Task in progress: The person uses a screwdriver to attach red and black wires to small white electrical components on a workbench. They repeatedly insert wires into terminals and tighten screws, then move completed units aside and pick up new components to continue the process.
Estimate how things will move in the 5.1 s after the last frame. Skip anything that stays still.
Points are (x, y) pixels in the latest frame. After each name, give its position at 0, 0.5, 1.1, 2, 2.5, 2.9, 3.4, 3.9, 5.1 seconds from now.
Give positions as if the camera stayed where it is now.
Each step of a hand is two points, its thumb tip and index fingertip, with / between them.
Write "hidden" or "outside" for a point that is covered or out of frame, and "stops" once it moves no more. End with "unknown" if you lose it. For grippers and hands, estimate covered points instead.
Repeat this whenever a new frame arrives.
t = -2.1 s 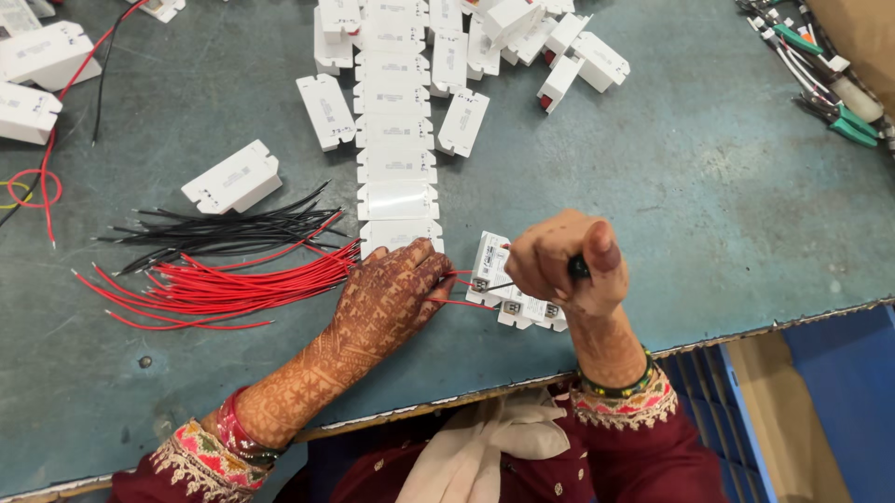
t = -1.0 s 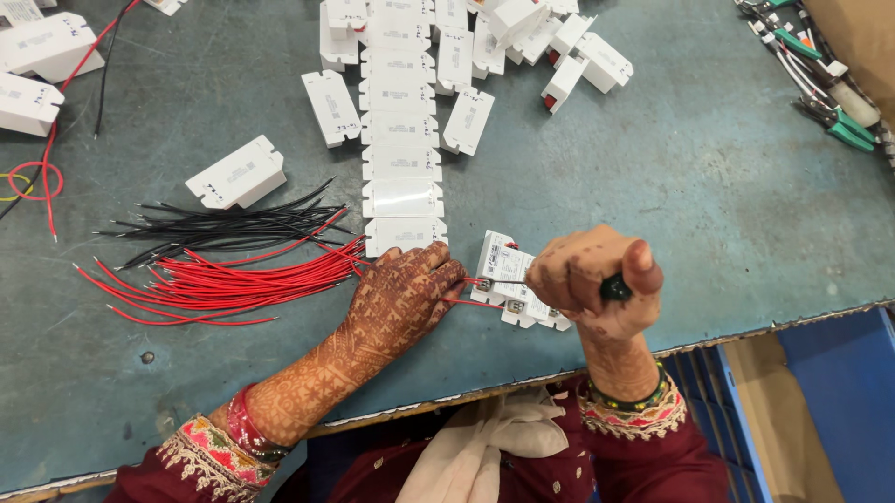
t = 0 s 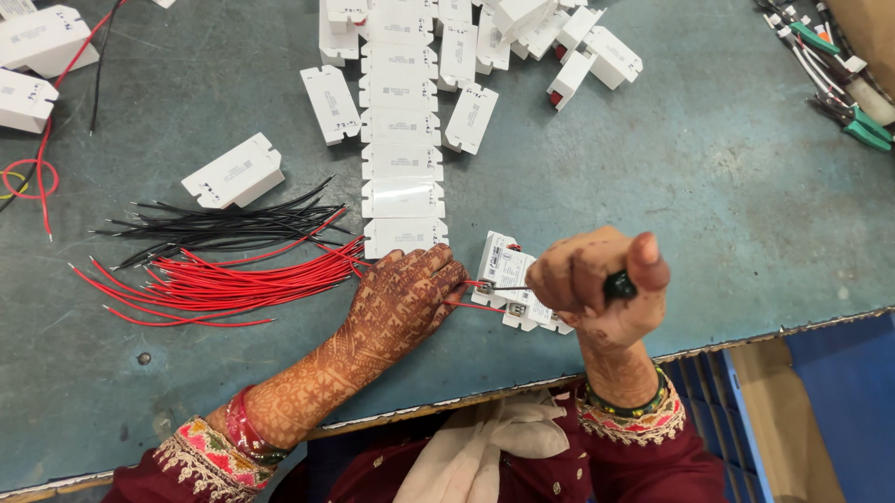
green-handled screwdriver: (614, 286) (594, 291) (719, 323) (691, 325) (667, 337) (656, 335) (668, 371) (698, 379) (737, 338)
red wire: (467, 284) (470, 285) (459, 286) (419, 265) stops
red wire: (464, 305) (464, 305) (432, 303) (385, 302) (390, 299) (392, 295) (389, 291) (438, 276) (438, 276)
left hand: (459, 298)/(455, 283) (466, 300)/(461, 282) (464, 292)/(469, 274) (488, 333)/(504, 310) (510, 318)/(514, 306) (513, 315)/(513, 305) (516, 330)/(510, 309) (542, 367)/(545, 361) (551, 331)/(552, 318)
right hand: (661, 241)/(607, 309) (619, 246)/(590, 312) (766, 284)/(692, 339) (739, 288)/(676, 343) (707, 304)/(657, 355) (697, 299)/(649, 353) (718, 350)/(650, 382) (746, 359)/(675, 392) (784, 306)/(715, 354)

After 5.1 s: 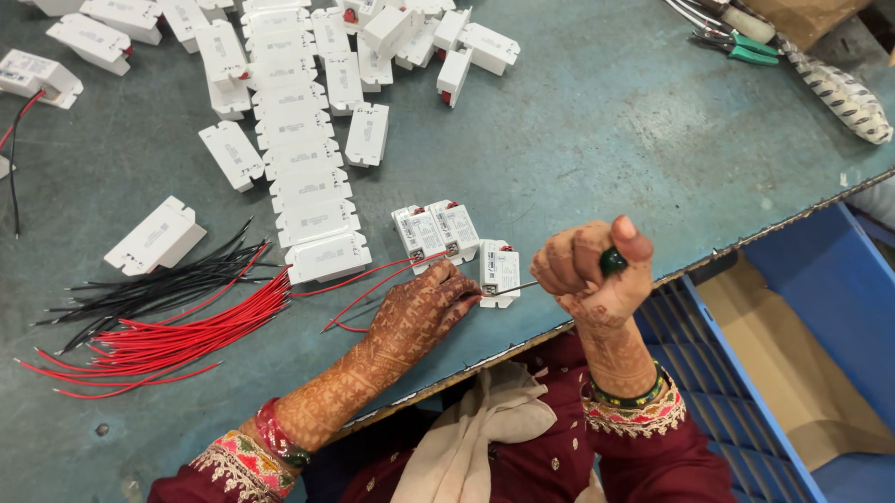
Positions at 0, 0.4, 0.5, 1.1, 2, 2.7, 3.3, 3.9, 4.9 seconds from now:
green-handled screwdriver: (608, 263) (595, 271) (595, 272) (587, 275) (597, 304) (614, 285) (525, 444) hidden hidden
red wire: (366, 328) (361, 328) (361, 328) (363, 328) (362, 313) (420, 299) stops
black wire: hidden hidden hidden hidden hidden hidden (211, 234) (237, 242) (235, 241)
left hand: (473, 306)/(473, 294) (476, 301)/(469, 289) (475, 301)/(467, 290) (475, 302)/(469, 289) (480, 316)/(471, 291) (204, 281)/(201, 251) (199, 264)/(195, 256) (217, 269)/(215, 258) (216, 268)/(210, 261)
right hand: (631, 223)/(600, 283) (613, 235)/(596, 291) (607, 237)/(596, 291) (595, 240)/(590, 291) (617, 274)/(589, 321) (647, 258)/(606, 305) (516, 477)/(523, 459) (458, 369)/(463, 351) (448, 372)/(451, 353)

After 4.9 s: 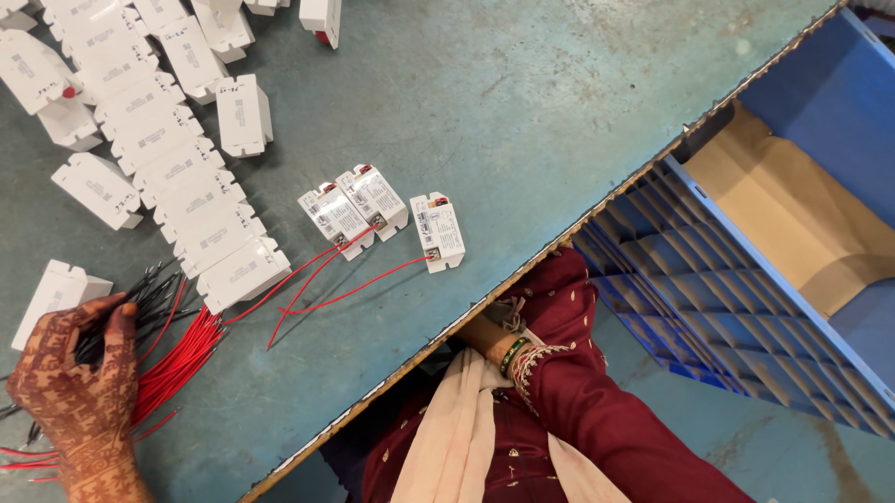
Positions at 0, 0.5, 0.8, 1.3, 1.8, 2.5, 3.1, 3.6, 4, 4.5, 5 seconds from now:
green-handled screwdriver: hidden hidden hidden hidden (503, 356) (336, 132) (362, 120) (368, 120) (369, 117) (371, 121) (341, 169)
black wire: (133, 291) (115, 290) (114, 295) (89, 323) (278, 261) (276, 268) (286, 259) stops
left hand: (122, 326)/(112, 321) (103, 327)/(104, 322) (107, 317)/(99, 321) (97, 341)/(99, 320) (276, 274)/(283, 254) (276, 281)/(267, 270) (280, 279)/(271, 264) (284, 278)/(274, 266) (283, 277)/(272, 267) (283, 277)/(272, 269) (286, 270)/(272, 269)
right hand: (441, 328)/(440, 309) (436, 331)/(434, 311) (428, 338)/(424, 318) (433, 355)/(428, 322) (497, 371)/(513, 371) (348, 59)/(352, 173) (385, 55)/(369, 162) (387, 61)/(375, 165) (388, 53)/(374, 156) (386, 59)/(378, 164) (350, 125)/(349, 198)

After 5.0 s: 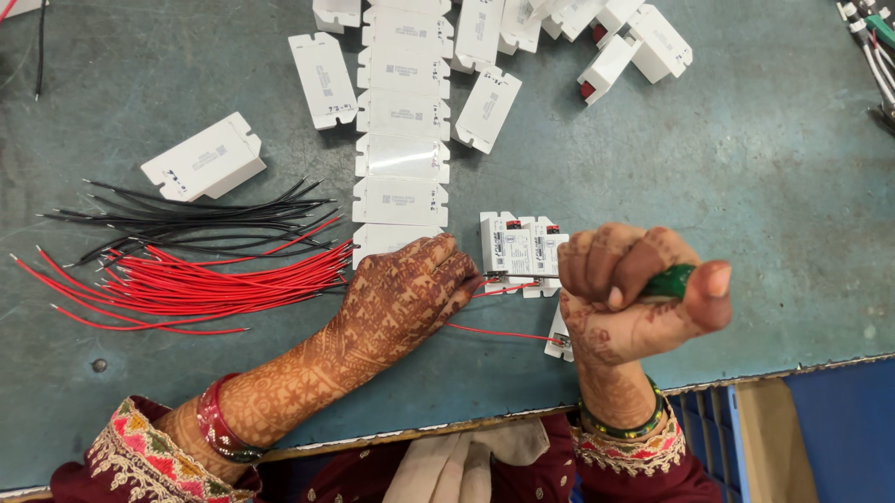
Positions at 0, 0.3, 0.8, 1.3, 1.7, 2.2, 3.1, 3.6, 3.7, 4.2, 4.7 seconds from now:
green-handled screwdriver: (661, 284) (653, 282) (699, 285) (738, 276) (750, 269) (752, 267) (748, 266) (724, 272) (723, 273) (710, 286) (795, 359)
black wire: (477, 278) (483, 278) (472, 278) (424, 307) stops
black wire: hidden hidden hidden (526, 251) (634, 307) (629, 261) (622, 296) (602, 291) (598, 289) (619, 319) (496, 446)
left hand: (472, 290)/(459, 279) (481, 292)/(470, 277) (471, 289)/(461, 276) (474, 254)/(482, 234) (552, 301)/(551, 290) (535, 248)/(537, 233) (546, 295)/(548, 281) (540, 289)/(539, 279) (534, 289)/(536, 279) (561, 287)/(556, 274) (323, 223)/(324, 198)
right hand: (736, 276)/(629, 300) (723, 274)/(619, 307) (790, 283)/(673, 310) (819, 263)/(697, 295) (834, 255)/(709, 283) (837, 253)/(711, 282) (830, 253)/(708, 284) (806, 269)/(684, 292) (805, 269)/(680, 292) (792, 279)/(675, 300) outside/(769, 371)

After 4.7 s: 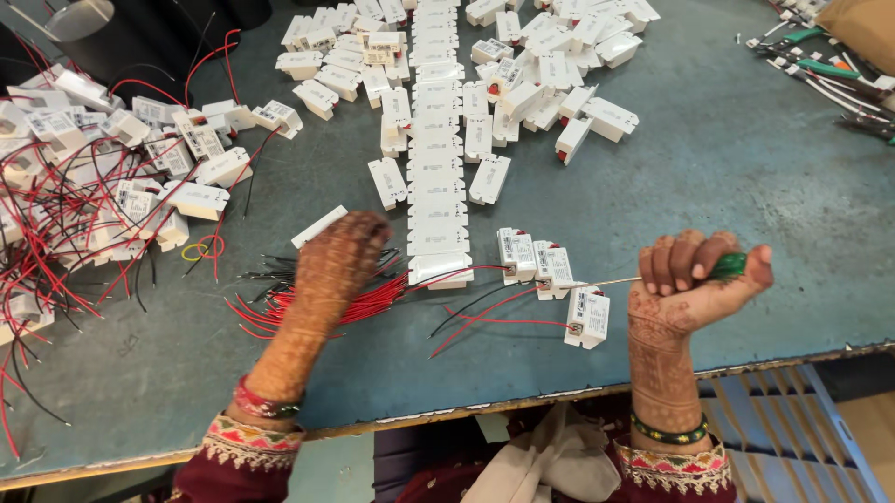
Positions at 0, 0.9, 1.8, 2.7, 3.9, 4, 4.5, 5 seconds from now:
green-handled screwdriver: (706, 270) (728, 318) (686, 296) (660, 288) (685, 312) (676, 299) (663, 312) (662, 313)
red wire: (478, 316) (478, 316) (478, 316) (478, 316) hidden hidden (536, 290) (522, 304)
red wire: (512, 321) (512, 321) (512, 321) (512, 321) (512, 321) (512, 321) (545, 318) (541, 325)
black wire: (466, 307) (466, 307) (466, 307) (466, 307) hidden hidden (453, 373) (467, 387)
black wire: (485, 310) (485, 310) (485, 310) (485, 310) hidden hidden (491, 375) (506, 387)
black wire: (380, 253) (558, 309) (557, 316) (562, 317) (549, 316) (549, 316) (547, 315) (545, 323)
left hand: (385, 242)/(385, 229) (560, 313)/(557, 302) (550, 320)/(549, 308) (557, 334)/(557, 313) (538, 333)/(528, 282) (541, 340)/(532, 294) (531, 319)/(522, 311) (524, 342)/(519, 333)
right hand: (768, 248)/(694, 284) (784, 300)/(713, 332) (730, 271)/(674, 308) (694, 266)/(649, 303) (728, 265)/(678, 297) (711, 255)/(665, 288) (691, 262)/(657, 292) (687, 263)/(657, 294)

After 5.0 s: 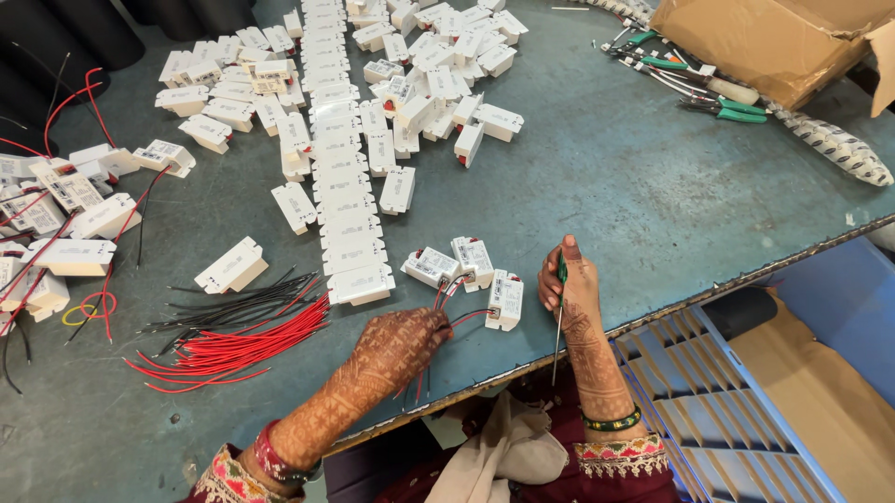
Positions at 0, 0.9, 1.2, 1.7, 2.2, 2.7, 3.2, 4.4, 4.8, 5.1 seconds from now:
white electrical component: (431, 268) (328, 419) (73, 243) hidden hidden hidden hidden hidden hidden hidden
white electrical component: (473, 261) (352, 453) (137, 227) hidden hidden hidden hidden hidden hidden hidden
white electrical component: (505, 299) (405, 431) (167, 304) hidden hidden hidden hidden hidden hidden hidden
red wire: (463, 317) (342, 380) (97, 259) hidden hidden hidden hidden hidden hidden hidden
black wire: (463, 313) (335, 387) (90, 258) hidden hidden hidden hidden hidden hidden hidden
left hand: (447, 335)/(442, 328) (297, 392)/(321, 364) outside/(18, 195) outside (211, 295)/(219, 294) (496, 366)/(495, 366) (511, 314)/(508, 313) (513, 330)/(510, 325) (509, 335)/(506, 330) (509, 337)/(507, 330)
right hand: (572, 235)/(556, 268) (571, 241)/(554, 270) (566, 239)/(550, 270) (562, 241)/(547, 270) (567, 244)/(554, 272) (565, 244)/(551, 272) (555, 241)/(545, 272) stops

